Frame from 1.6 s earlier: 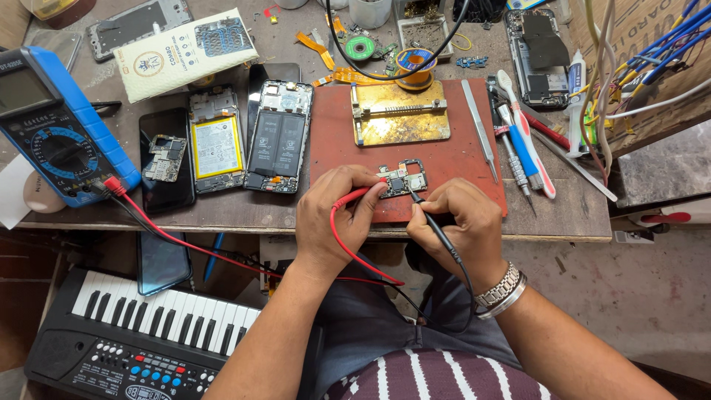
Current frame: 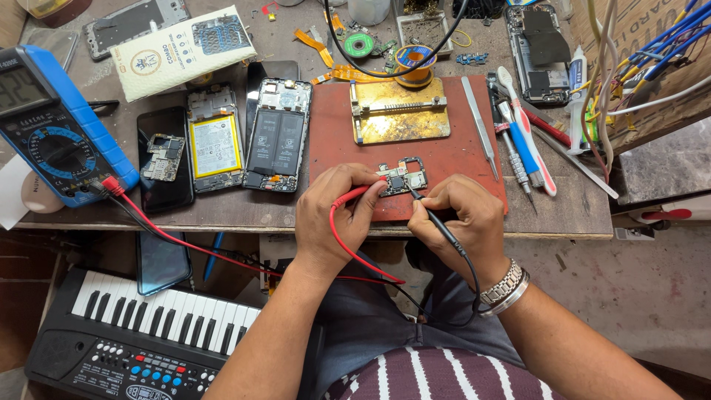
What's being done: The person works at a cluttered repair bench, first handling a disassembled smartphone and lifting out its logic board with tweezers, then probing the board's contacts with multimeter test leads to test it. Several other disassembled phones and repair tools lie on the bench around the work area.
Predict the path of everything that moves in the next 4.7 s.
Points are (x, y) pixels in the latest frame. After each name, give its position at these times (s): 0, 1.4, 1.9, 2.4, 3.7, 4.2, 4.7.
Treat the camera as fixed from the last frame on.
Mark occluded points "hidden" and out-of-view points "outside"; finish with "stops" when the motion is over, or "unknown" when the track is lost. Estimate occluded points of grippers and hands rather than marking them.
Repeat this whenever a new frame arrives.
red multimeter probe: (355, 193) (355, 193) (354, 194) (355, 192) (356, 188) (349, 196) (341, 196)
black multimeter probe: hidden (436, 221) (448, 220) (450, 198) (452, 187) (446, 206) (448, 203)

